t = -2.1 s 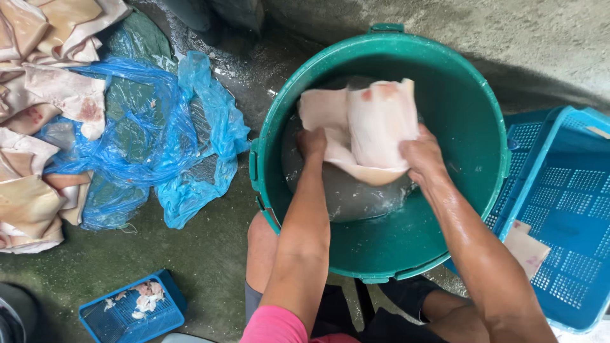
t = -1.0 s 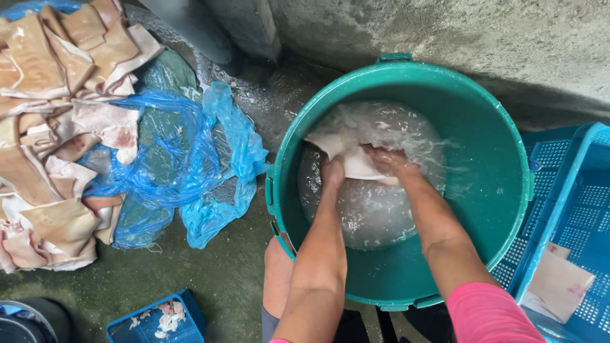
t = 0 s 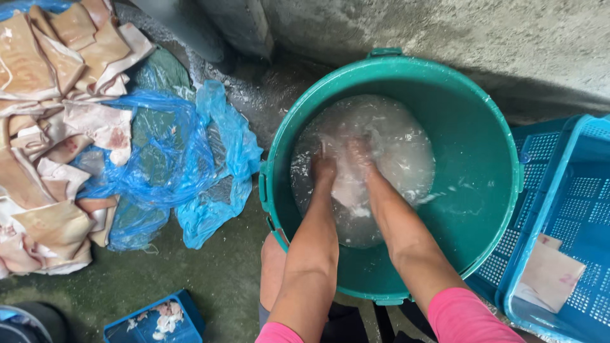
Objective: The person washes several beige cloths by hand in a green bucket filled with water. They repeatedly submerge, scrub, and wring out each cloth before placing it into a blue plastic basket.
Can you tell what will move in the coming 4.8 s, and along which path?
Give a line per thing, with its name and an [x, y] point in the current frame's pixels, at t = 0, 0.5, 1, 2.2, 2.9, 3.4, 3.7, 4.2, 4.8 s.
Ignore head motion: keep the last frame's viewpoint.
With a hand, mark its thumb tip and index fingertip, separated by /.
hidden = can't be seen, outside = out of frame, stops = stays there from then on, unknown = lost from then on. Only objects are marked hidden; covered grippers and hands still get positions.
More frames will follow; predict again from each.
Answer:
beige rectangular skin sheet: [348, 176] [344, 158] [340, 180] [391, 139] [360, 151] [418, 182] [396, 151] [373, 147] outside
left hand: [328, 153]/[325, 150] [311, 139]/[314, 145] [325, 168]/[319, 167] [334, 119]/[365, 127] [345, 181]/[328, 175] [394, 148]/[389, 88] [375, 158]/[371, 99] [337, 170]/[335, 168] [386, 142]/[370, 96]
right hand: [341, 128]/[347, 126] [360, 183]/[377, 167] [331, 150]/[336, 121] [417, 139]/[404, 128] [362, 200]/[362, 182] [412, 174]/[436, 169] [399, 166]/[425, 164] [355, 194]/[359, 184] [551, 217]/[589, 205]

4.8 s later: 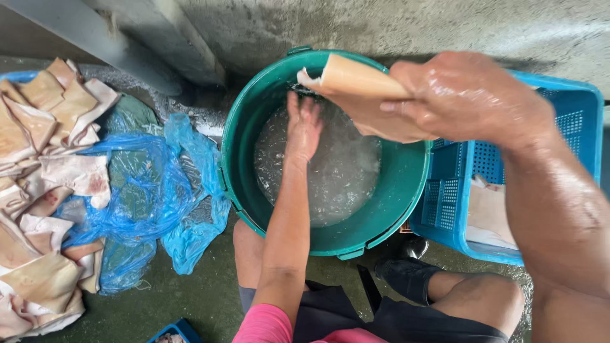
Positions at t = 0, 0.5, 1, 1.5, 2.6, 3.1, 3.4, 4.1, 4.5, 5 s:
beige rectangular skin sheet: [367, 95] [361, 88] [381, 86] [430, 98] [446, 197] [490, 200] stops
left hand: [307, 115]/[298, 90] [330, 116]/[333, 101] [339, 117]/[338, 100] [360, 120]/[357, 106] [416, 200]/[419, 168] [467, 183]/[476, 144] [400, 122]/[396, 73] [295, 158]/[269, 156] [298, 173]/[294, 183] [309, 177]/[309, 182]
right hand: [385, 108]/[410, 93] [400, 80]/[419, 63] [422, 61]/[444, 53] [498, 79]/[515, 74] [480, 216]/[483, 206] [499, 170]/[508, 164] [434, 105]/[440, 90] [332, 158]/[348, 146] [324, 170]/[339, 163] [322, 174]/[335, 168]

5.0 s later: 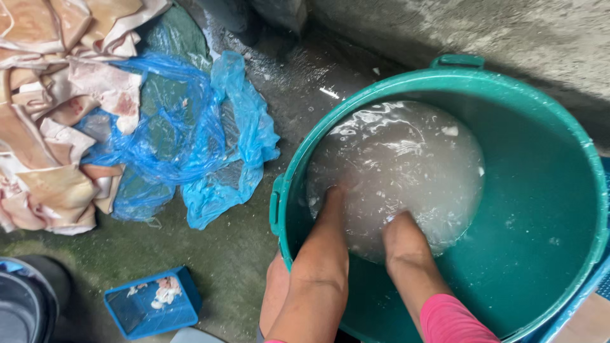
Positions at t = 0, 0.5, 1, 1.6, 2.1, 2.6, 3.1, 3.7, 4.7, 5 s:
beige skin sheet with red stamp: hidden [390, 156] [415, 144] [418, 159] [390, 146] [392, 151] [400, 159] [409, 186] [405, 179] [394, 173]
left hand: [358, 174]/[354, 176] [370, 144]/[371, 145] [390, 127]/[398, 129] [379, 142]/[403, 146] [377, 157]/[367, 158] [371, 138]/[374, 152] [373, 150]/[391, 155] [394, 164]/[402, 167] [361, 225]/[353, 212] [387, 167]/[378, 184]
right hand: [374, 176]/[390, 172] [409, 149]/[409, 138] [438, 144]/[465, 142] [443, 170]/[442, 162] [400, 164]/[418, 150] [394, 163]/[390, 147] [385, 173]/[384, 169] [445, 187]/[416, 189] [454, 138]/[451, 135] [408, 159]/[419, 150]

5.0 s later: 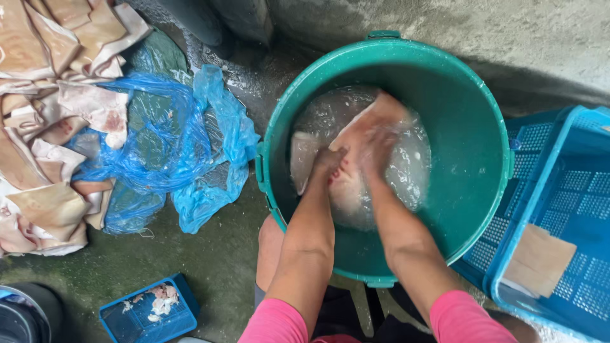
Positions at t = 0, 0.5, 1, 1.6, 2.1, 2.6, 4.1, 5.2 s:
beige skin sheet with red stamp: [357, 152] [353, 160] [348, 167] [358, 187] [399, 137] [358, 130] [461, 170] outside
left hand: [350, 146]/[345, 164] [338, 161]/[333, 167] [335, 167]/[332, 169] [344, 159]/[343, 154] [372, 136]/[371, 95] [327, 150]/[335, 155] [446, 170]/[448, 159] outside
right hand: [367, 140]/[375, 132] [370, 129]/[377, 123] [338, 153]/[343, 145] [369, 173]/[367, 162] [433, 128]/[435, 126] [355, 170]/[346, 147] [473, 201]/[490, 149] outside

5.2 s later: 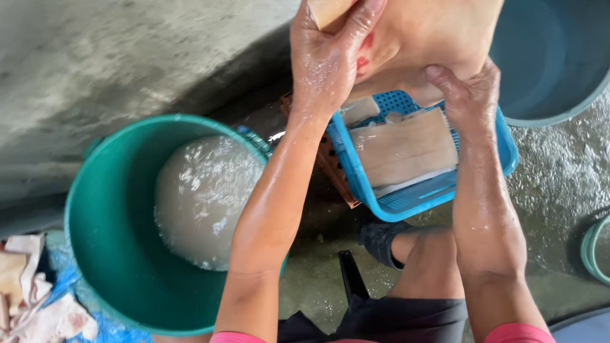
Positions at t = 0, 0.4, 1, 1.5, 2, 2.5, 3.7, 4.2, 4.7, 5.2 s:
beige skin sheet with red stamp: [419, 43] [429, 38] [399, 76] [398, 71] stops
narrow beige skin piece: hidden hidden hidden hidden hidden hidden [261, 168] [232, 175] [259, 183] [268, 179]
left hand: outside [401, 20]/[398, 11] [398, 107]/[380, 78] [400, 80]/[390, 34] [275, 130]/[239, 89] [218, 180]/[188, 171] [246, 184]/[255, 190] [228, 177]/[236, 174] [257, 175]/[257, 171] [265, 178]/[265, 175]
right hand: [427, 68]/[438, 49] [443, 79]/[450, 66] [400, 117]/[405, 98] [392, 92]/[412, 54] [280, 122]/[271, 72] [229, 175]/[234, 124] [238, 175]/[238, 169] [243, 181]/[244, 146] [256, 194]/[246, 188] [252, 176]/[234, 166]

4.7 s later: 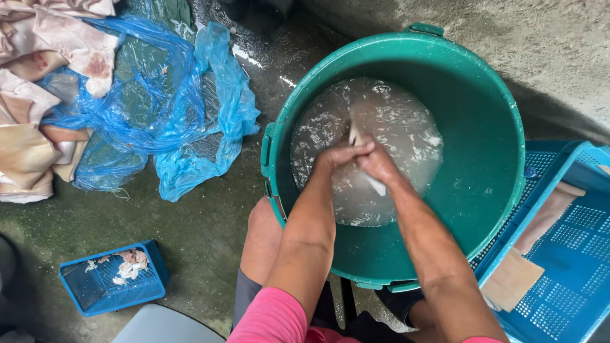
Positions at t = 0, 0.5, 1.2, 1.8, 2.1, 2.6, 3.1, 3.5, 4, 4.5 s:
narrow beige skin piece: [362, 148] [381, 158] [367, 148] [371, 138] [364, 161] [347, 157] [346, 160] [354, 153] [356, 115] [341, 151]
left hand: [371, 142]/[358, 133] [375, 152]/[371, 148] [331, 133]/[327, 123] [347, 146]/[336, 136] [364, 142]/[361, 148] [339, 117]/[345, 120] [350, 124]/[352, 124] [358, 144]/[337, 142] [351, 114]/[354, 113] [333, 145]/[324, 146]
right hand: [360, 156]/[354, 142] [384, 146]/[378, 121] [407, 153]/[413, 150] [406, 112]/[415, 110] [383, 119]/[413, 111] [364, 129]/[369, 116] [359, 131]/[365, 123] [362, 147]/[363, 150] [349, 147]/[347, 142] [349, 138]/[350, 137]

